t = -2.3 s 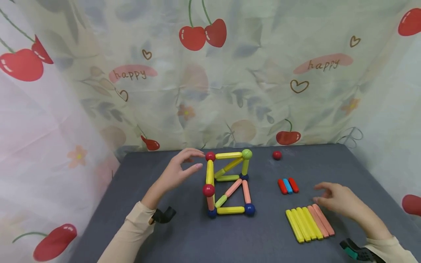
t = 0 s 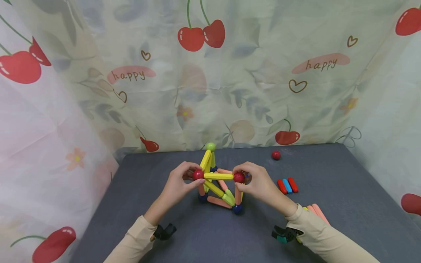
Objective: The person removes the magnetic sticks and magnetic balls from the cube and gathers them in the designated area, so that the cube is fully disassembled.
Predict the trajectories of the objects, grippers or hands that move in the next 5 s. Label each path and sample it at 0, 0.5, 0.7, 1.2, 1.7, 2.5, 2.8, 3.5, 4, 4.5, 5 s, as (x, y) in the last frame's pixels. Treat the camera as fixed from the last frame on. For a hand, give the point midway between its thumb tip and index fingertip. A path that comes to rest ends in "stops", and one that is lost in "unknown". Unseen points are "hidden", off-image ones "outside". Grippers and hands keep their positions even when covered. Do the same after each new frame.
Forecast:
red magnetic ball: (239, 177) (241, 175) (240, 175) (241, 175) (242, 174) (246, 168) (255, 161) (286, 146) (286, 154) stops
right hand: (233, 177) (234, 175) (234, 175) (235, 175) (235, 175) (239, 168) (248, 161) (281, 145) (281, 152) stops

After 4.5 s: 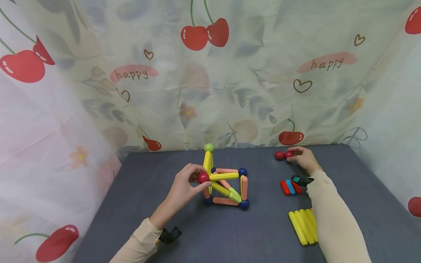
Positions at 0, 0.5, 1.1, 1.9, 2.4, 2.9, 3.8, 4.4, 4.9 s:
pink magnetic stick: (244, 188) (245, 188) (244, 188) (246, 188) (245, 194) stops
right hand: (284, 153) (285, 154) (288, 153) (240, 160) (217, 179) (214, 181) stops

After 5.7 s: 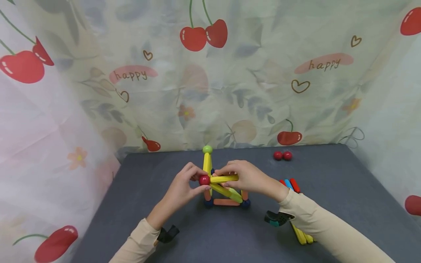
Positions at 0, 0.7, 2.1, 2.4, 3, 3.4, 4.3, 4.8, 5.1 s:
yellow magnetic stick: (224, 178) (225, 178) (223, 178) (231, 173) (272, 196) (281, 214) (290, 225) stops
right hand: (220, 179) (239, 186) (213, 178) (222, 176) (262, 182) (272, 198) (278, 208) (277, 203) (258, 184)

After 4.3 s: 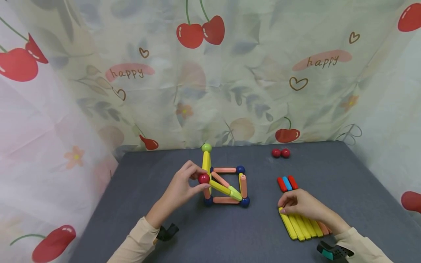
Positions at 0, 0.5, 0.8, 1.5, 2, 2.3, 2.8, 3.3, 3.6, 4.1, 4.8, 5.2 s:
pink magnetic stick: (244, 186) (244, 187) (244, 187) (244, 187) (244, 188) (244, 189) (254, 186) (300, 184) (322, 192) (329, 211) (330, 215) (327, 214)
right hand: (276, 206) (275, 200) (256, 182) (237, 184) (237, 184) (237, 185) (248, 178) (291, 173) (312, 181) (317, 200) (317, 201) (312, 192)

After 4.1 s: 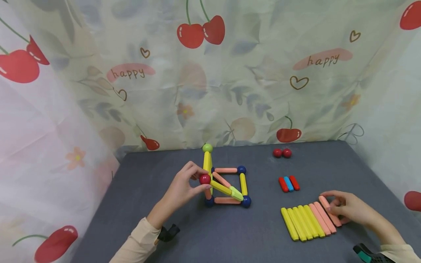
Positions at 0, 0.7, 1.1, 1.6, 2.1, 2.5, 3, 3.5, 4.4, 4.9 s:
right hand: (319, 199) (319, 201) (313, 192) (270, 174) (203, 178) (202, 180) (204, 181) (207, 182) (204, 191) (201, 189)

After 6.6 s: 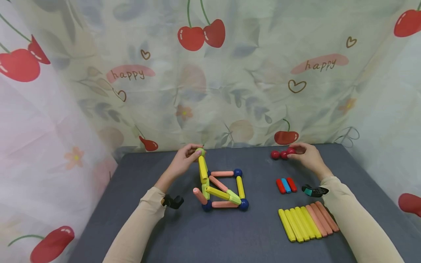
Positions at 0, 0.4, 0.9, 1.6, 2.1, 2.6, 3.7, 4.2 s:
yellow magnetic stick: (203, 169) (203, 170) (203, 170) (205, 172) (206, 173) (207, 173) (258, 193) (273, 209)
right hand: (285, 150) (290, 155) (288, 156) (244, 146) (207, 163) (204, 164) (251, 179) (265, 194)

